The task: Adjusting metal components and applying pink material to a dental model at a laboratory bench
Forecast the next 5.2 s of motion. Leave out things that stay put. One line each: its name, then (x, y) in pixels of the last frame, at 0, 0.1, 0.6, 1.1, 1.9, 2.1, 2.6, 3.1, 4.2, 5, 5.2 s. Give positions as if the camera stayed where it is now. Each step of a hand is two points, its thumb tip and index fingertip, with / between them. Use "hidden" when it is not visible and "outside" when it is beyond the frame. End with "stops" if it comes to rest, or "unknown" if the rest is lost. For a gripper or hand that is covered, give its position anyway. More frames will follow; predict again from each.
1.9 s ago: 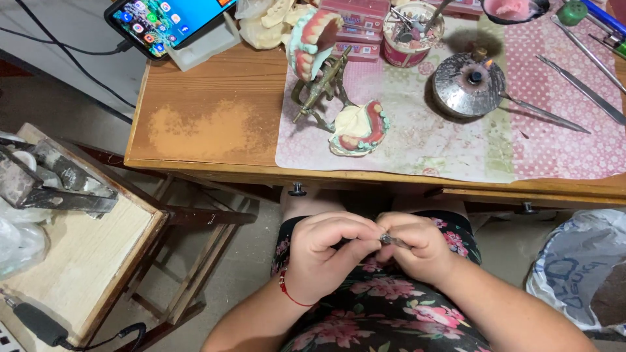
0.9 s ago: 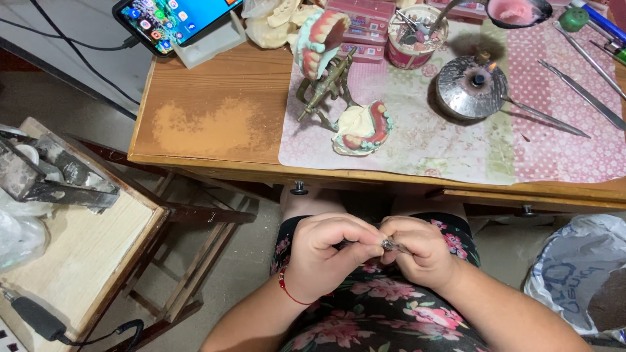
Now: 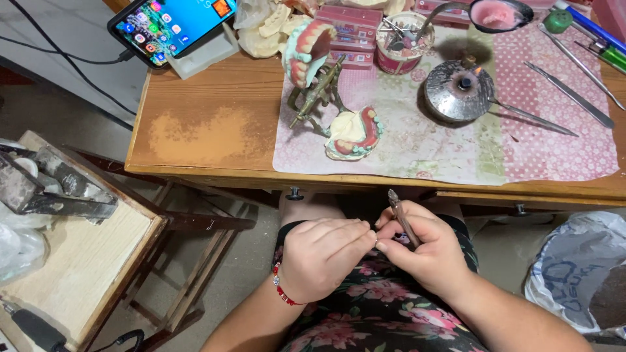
silver metal pliers: (404, 221) (406, 223) (415, 229) (382, 239) (380, 238) (380, 237) (380, 237) (378, 238) (382, 237) (403, 252) (427, 218)
small metal wire clasp: (374, 237) (374, 236) (374, 232) (351, 221) (353, 220) (352, 219) (355, 221) hidden (354, 225) (372, 244) (382, 234)
left hand: (366, 246)/(373, 236) (370, 243)/(375, 239) (368, 233)/(362, 234) (349, 224)/(343, 227) (350, 222)/(343, 226) (350, 221)/(344, 227) (355, 227)/(350, 216) (354, 228)/(361, 214) (353, 231)/(355, 226) (372, 250)/(369, 252) (382, 239)/(381, 239)
right hand: (377, 242)/(380, 241) (381, 240)/(383, 239) (383, 244)/(387, 219) (402, 272)/(354, 248) (393, 261)/(362, 253) (395, 256)/(365, 253) (395, 254)/(373, 259) (394, 255)/(377, 263) (403, 256)/(391, 266) (441, 268)/(426, 276) (469, 248)/(447, 245)

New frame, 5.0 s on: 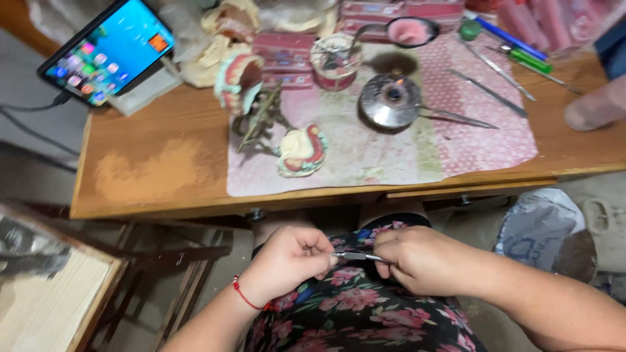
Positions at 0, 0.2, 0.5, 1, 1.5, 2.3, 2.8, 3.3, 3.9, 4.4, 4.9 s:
silver metal pliers: (364, 257) (379, 222) (523, 120) stops
small metal wire clasp: (335, 254) (341, 243) (355, 218) (370, 224) (344, 221) (323, 231) hidden hidden hidden (307, 161) (309, 162)
dental model on metal articulator: (266, 119) (266, 119) (266, 119) (266, 119) (266, 119) (266, 119) (266, 119) (260, 119) (254, 117) (248, 116) (241, 113)
left hand: (335, 260)/(332, 262) (341, 249)/(340, 249) (351, 225)/(352, 221) (368, 228)/(368, 224) (341, 233)/(338, 217) (319, 234)/(319, 234) (299, 181)/(285, 159) (303, 174)/(296, 158) (298, 171)/(294, 160) (296, 169)/(294, 161) (297, 165)/(293, 160)
right hand: (400, 267)/(387, 277) (418, 245)/(400, 245) (523, 137)/(533, 134) (378, 232)/(371, 211) (355, 233)/(349, 218) (327, 226)/(325, 227) (311, 163)/(311, 161) (304, 161)/(311, 157) (315, 156)/(304, 151) (312, 161)/(301, 158) (314, 165)/(304, 160)

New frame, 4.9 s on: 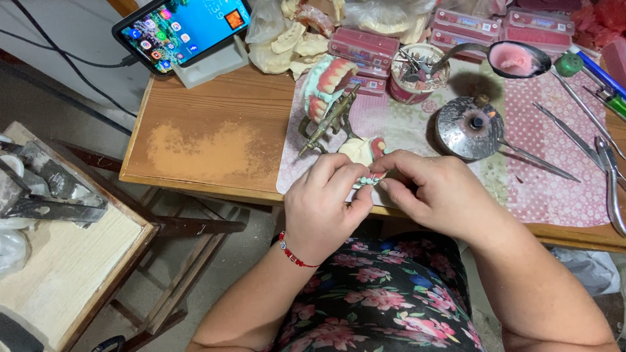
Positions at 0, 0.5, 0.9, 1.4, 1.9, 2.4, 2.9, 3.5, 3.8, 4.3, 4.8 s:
small metal wire clasp: (378, 177) hidden hidden hidden (444, 302) (498, 314) (584, 327) (575, 313) (575, 312) hidden hidden
red and black handled wire cutters: hidden hidden hidden hidden (574, 267) (594, 297) (571, 334) (567, 326) (563, 324) (571, 322) (537, 271)
wooden drawer: (577, 245) (577, 245) (577, 245) (622, 277) outside stops
dental model on metal articulator: (335, 119) (339, 123) (365, 133) stops
left hand: (365, 178)/(363, 173) (367, 186)/(366, 173) (394, 289)/(394, 279) (409, 284)/(408, 283) (435, 297)/(434, 297) (489, 309)/(490, 302) (568, 334)/(568, 324) (560, 317)/(559, 311) (563, 317)/(559, 311) (577, 328)/(585, 325) (524, 289)/(517, 286)
right hand: (382, 182)/(372, 173) (379, 188)/(376, 186) (414, 290)/(408, 285) (531, 275)/(527, 251) (558, 322)/(567, 334) (585, 323)/(611, 320) outside/(517, 330) outside/(526, 336) (548, 351)/(527, 336) (529, 324)/(517, 281) (541, 312)/(537, 264)

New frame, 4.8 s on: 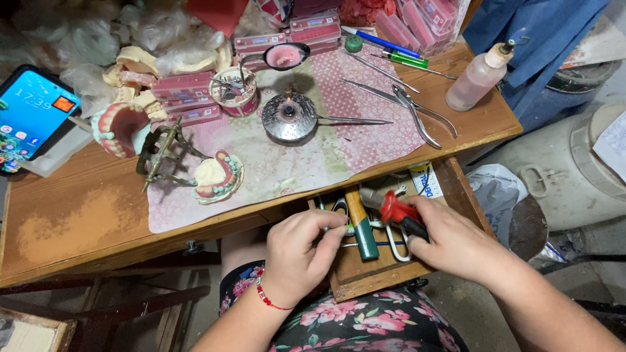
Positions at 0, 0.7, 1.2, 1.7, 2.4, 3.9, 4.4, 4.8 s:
silver metal pliers: (418, 112) (418, 112) (400, 112) (301, 222) (233, 265) (250, 269) (245, 274) (251, 283)
small metal wire clasp: hidden (321, 253) (310, 254) (275, 242) (248, 260) (255, 264) (248, 272) (250, 283)
wooden drawer: (401, 235) (375, 199) (363, 184) stops
left hand: (343, 227)/(340, 227) (316, 251)/(316, 253) (307, 253)/(309, 253) (272, 242)/(272, 242) (244, 266)/(246, 263) (260, 269)/(248, 262) (246, 277)/(251, 263) (251, 286)/(258, 277)
right hand: (414, 240)/(401, 204) (408, 214)/(438, 198) (419, 141)/(432, 134) (340, 234)/(351, 236) (274, 258)/(268, 264) (282, 261)/(283, 272) (279, 265)/(276, 281) (286, 278)/(297, 299)

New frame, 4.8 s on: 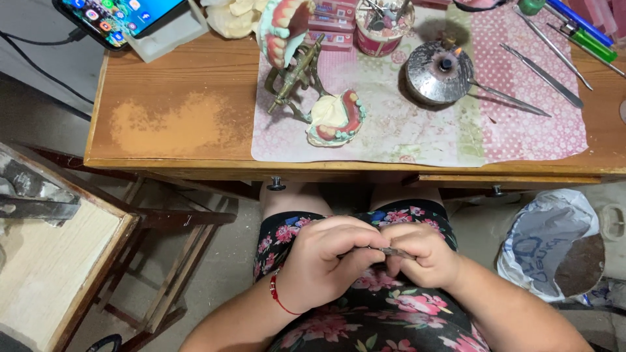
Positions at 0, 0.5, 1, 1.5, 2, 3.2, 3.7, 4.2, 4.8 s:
silver metal pliers: (395, 252) (404, 268) (408, 257) (427, 230) (576, 91) (565, 89) stops
left hand: (380, 253)/(385, 244) (392, 268)/(401, 265) (407, 268)/(407, 246) (405, 230)/(405, 230) (343, 157)/(347, 155) (331, 135)/(325, 121) (338, 137)/(336, 117) (337, 133)/(333, 119) (340, 126)/(335, 118)
right hand: (391, 249)/(393, 273) (398, 279)/(409, 295) (405, 276)/(413, 288) (434, 241)/(416, 257) (564, 113)/(581, 104) (351, 133)/(355, 133) (348, 140)/(356, 130) (356, 122)/(346, 111) (352, 136)/(341, 127)

